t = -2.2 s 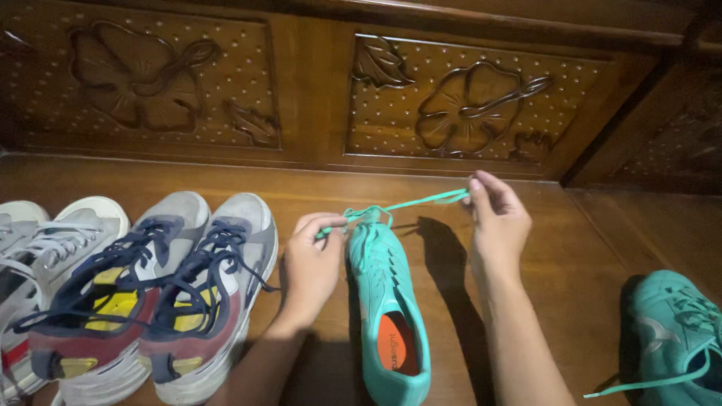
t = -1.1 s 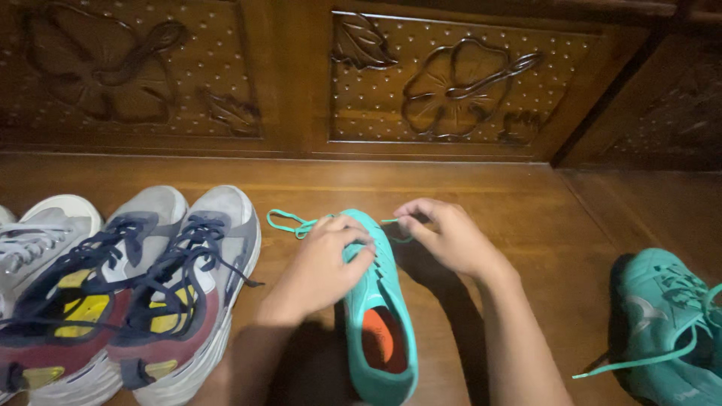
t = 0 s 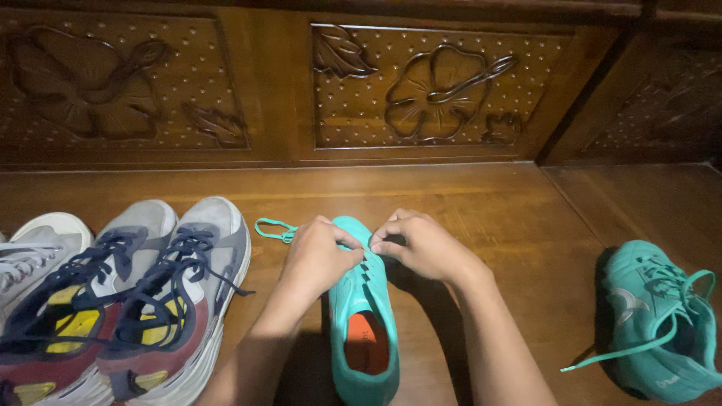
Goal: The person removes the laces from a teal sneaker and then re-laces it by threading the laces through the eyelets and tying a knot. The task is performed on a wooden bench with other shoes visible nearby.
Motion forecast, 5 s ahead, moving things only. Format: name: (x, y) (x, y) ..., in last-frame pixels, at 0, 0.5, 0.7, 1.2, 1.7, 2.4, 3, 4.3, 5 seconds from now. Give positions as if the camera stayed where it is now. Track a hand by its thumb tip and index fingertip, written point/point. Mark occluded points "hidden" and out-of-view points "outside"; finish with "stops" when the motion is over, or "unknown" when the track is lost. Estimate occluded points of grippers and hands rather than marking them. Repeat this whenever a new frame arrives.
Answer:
teal sneaker with orange insole: (361, 302) (359, 307) (359, 306) (350, 308) (368, 312) (363, 315) (333, 320) (329, 325) (340, 323)
left hand: (359, 257)/(357, 246) (355, 252)/(356, 247) (355, 252)/(357, 253) (355, 258)/(357, 254) (342, 226)/(337, 225) (329, 258)/(325, 254) (331, 256)/(325, 258) (322, 256)/(319, 257) (320, 256)/(322, 254)
right hand: (379, 251)/(376, 247) (364, 255)/(363, 242) (366, 262)/(360, 239) (365, 275)/(372, 251) (348, 238)/(343, 222) (351, 257)/(341, 245) (347, 261)/(335, 228) (318, 262)/(328, 257) (331, 259)/(329, 243)

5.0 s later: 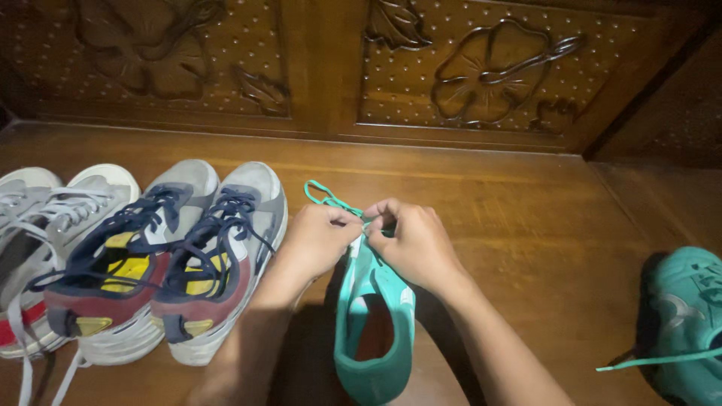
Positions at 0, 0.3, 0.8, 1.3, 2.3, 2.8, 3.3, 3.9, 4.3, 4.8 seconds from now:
teal shoelace: (334, 201) (333, 201) (331, 200) (317, 191) (351, 217) (324, 192) (420, 243) (432, 256) (372, 209) (347, 192)
left hand: (358, 229)/(358, 227) (354, 229)/(356, 224) (357, 226)/(361, 227) (354, 221)/(359, 212) (346, 193)/(324, 186) (272, 145)/(289, 164) (332, 167)/(331, 174) (374, 226)/(364, 221) (365, 220)/(358, 222) (295, 158)/(291, 157)
right hand: (372, 232)/(370, 215) (372, 234)/(371, 212) (370, 234)/(367, 219) (375, 242)/(369, 214) (382, 243)/(390, 212) (384, 241)/(394, 211) (436, 206)/(431, 212) (429, 215)/(427, 211) (381, 251)/(370, 218) (384, 236)/(387, 211)

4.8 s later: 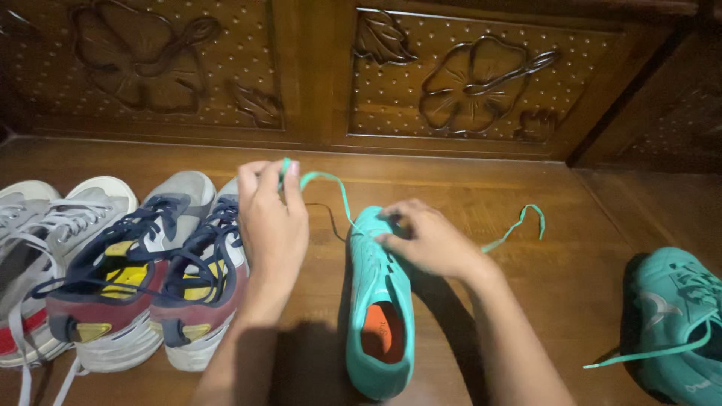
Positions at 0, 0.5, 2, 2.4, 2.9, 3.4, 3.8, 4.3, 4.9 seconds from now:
teal shoelace: (342, 200) (420, 239) (385, 209) (374, 206) (376, 216) (373, 210) (388, 201) (400, 196) (396, 230)
left hand: (292, 169)/(287, 168) (302, 165)/(307, 154) (364, 200)/(363, 188) (368, 234)/(362, 224) (351, 226)/(354, 228) (343, 209)/(331, 210) (404, 223)/(398, 211) (380, 215)/(375, 191) (301, 174)/(305, 163)
right hand: (378, 242)/(381, 218) (599, 139)/(598, 124) (441, 215)/(427, 207) (411, 207)/(400, 205) (398, 218)/(397, 215) (410, 215)/(406, 206) (424, 202)/(399, 208) (443, 199)/(432, 181) (531, 189)/(528, 170)

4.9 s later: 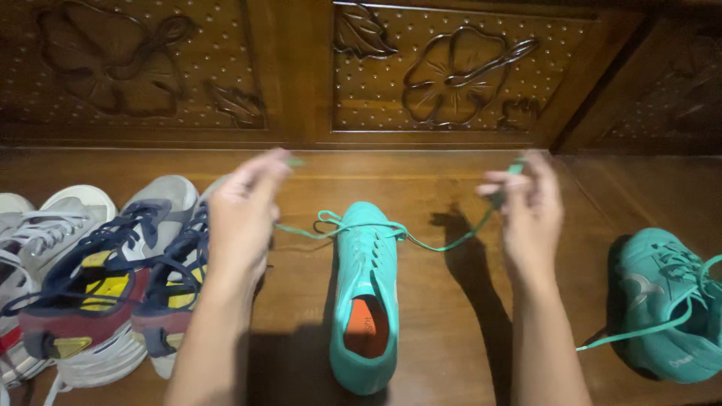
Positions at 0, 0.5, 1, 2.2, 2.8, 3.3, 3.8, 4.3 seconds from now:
teal shoelace: (378, 226) (367, 225) (373, 228) (369, 227) (361, 226) (435, 248) stops
left hand: (278, 173)/(282, 162) (340, 229)/(339, 224) (344, 227)/(346, 221) (354, 231)/(350, 226) (369, 240)/(337, 236) (344, 236)/(348, 221) (338, 239)/(345, 237) (348, 251)/(351, 236)
right hand: (512, 179)/(508, 160) (409, 225)/(405, 219) (399, 239)/(397, 233) (394, 246)/(398, 239) (381, 244)/(383, 230) (365, 269)/(375, 245) (361, 242)/(363, 247) (367, 236)/(370, 228)

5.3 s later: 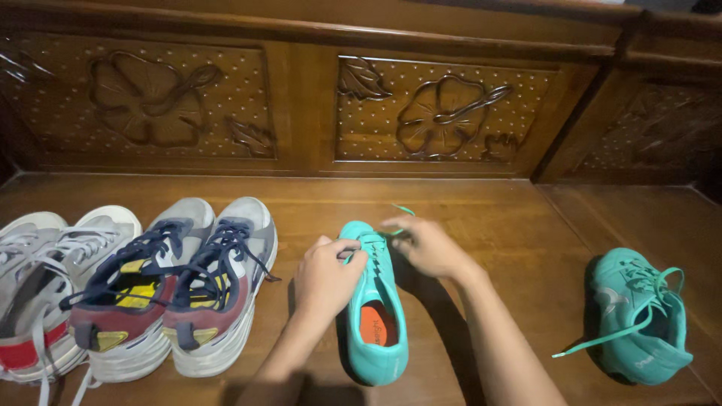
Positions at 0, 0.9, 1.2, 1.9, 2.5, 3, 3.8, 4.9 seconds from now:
teal shoelace: (384, 235) (371, 230) (373, 227) (374, 223) (379, 234) (373, 240) (404, 240) (366, 248)
right hand: (392, 243)/(382, 226) (387, 226)/(387, 220) (386, 233)/(378, 219) (371, 209)/(363, 211) (454, 190)/(440, 182) (379, 251)/(380, 237) (484, 176)/(475, 174) (388, 236)/(388, 235)

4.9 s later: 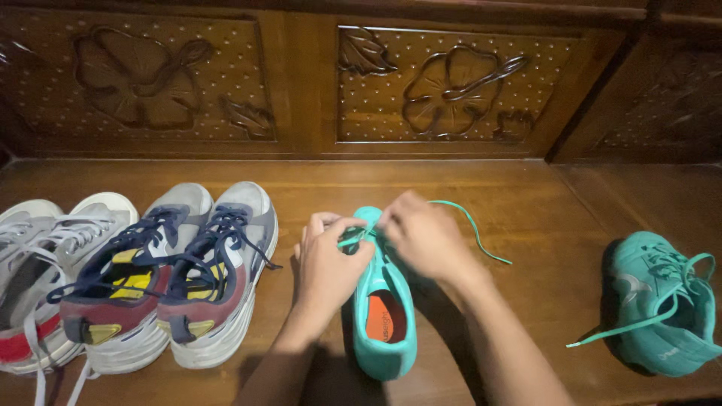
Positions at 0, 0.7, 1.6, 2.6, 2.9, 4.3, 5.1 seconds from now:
teal shoelace: (368, 235) (433, 226) (407, 235) (399, 235) (385, 230) (382, 230) (354, 219)
left hand: (367, 244)/(361, 226) (377, 244)/(377, 232) (385, 237)/(386, 228) (370, 220)/(372, 213) (375, 227)/(377, 207) (358, 229)/(366, 211) (310, 188)/(322, 189)
right hand: (391, 221)/(391, 220) (720, 192)/(699, 187) (392, 249)/(393, 231) (403, 222)/(407, 208) (390, 248)/(392, 243) (396, 220)/(394, 221) (410, 245)/(413, 252)

